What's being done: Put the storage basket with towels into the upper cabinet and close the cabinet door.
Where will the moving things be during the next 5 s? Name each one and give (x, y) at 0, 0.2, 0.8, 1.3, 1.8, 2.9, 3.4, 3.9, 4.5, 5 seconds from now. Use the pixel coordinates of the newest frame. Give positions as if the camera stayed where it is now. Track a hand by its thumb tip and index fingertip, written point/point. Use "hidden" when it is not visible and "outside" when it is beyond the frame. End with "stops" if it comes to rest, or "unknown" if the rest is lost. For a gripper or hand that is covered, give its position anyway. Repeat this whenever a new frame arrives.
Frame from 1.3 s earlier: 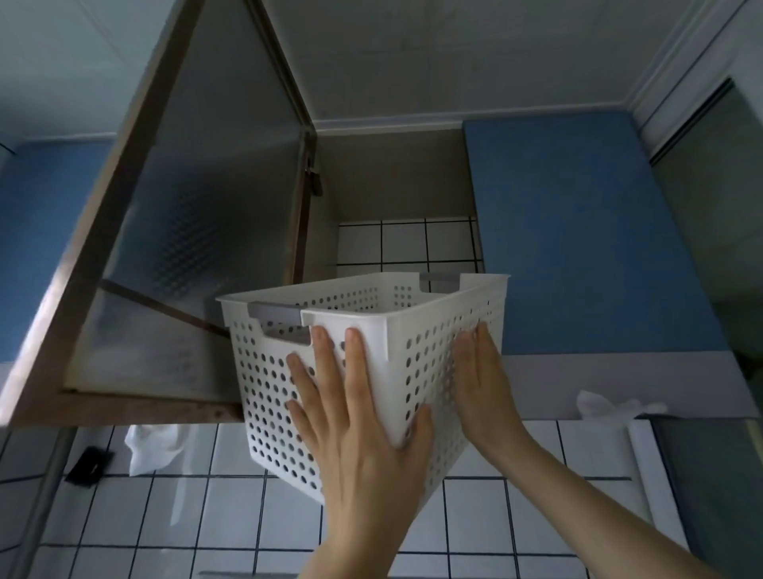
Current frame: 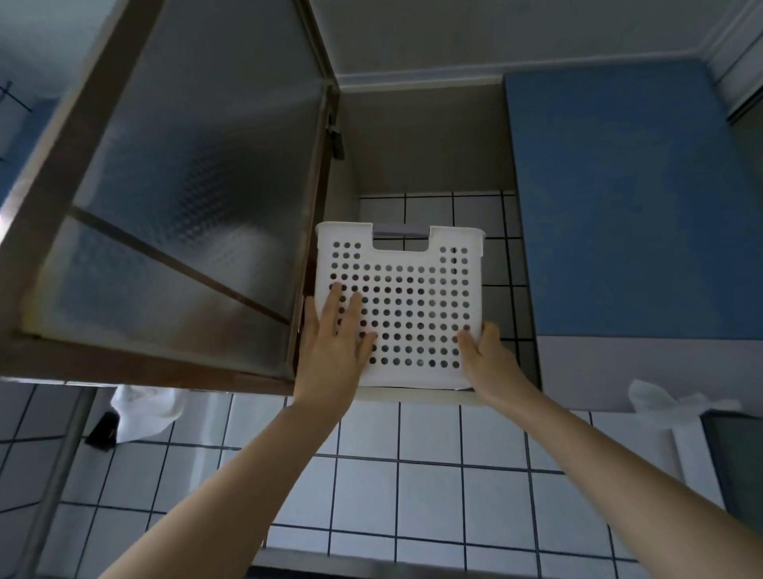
white perforated storage basket: (401, 306) (391, 315) (391, 325) (390, 325) (391, 324) (356, 296) (356, 296) hidden hidden hidden
blue cabinet door with wooden frame: (191, 191) (191, 191) (191, 191) (191, 191) (191, 191) (212, 136) (329, 159) (414, 212) (408, 231) (411, 234)
left hand: (369, 332)/(354, 290) (363, 346)/(347, 305) (362, 370)/(351, 326) (373, 366)/(355, 324) (360, 382)/(346, 343) (146, 392)/(149, 413) (283, 401)/(295, 399) (431, 403)/(425, 416) (419, 434)/(435, 432) (427, 432)/(437, 433)
right hand: (461, 328)/(465, 334) (446, 340)/(454, 345) (440, 353)/(443, 369) (434, 360)/(458, 372) (439, 354)/(448, 367) outside (339, 325)/(335, 293) (554, 385)/(546, 356) (530, 408)/(532, 365) (538, 417)/(534, 373)

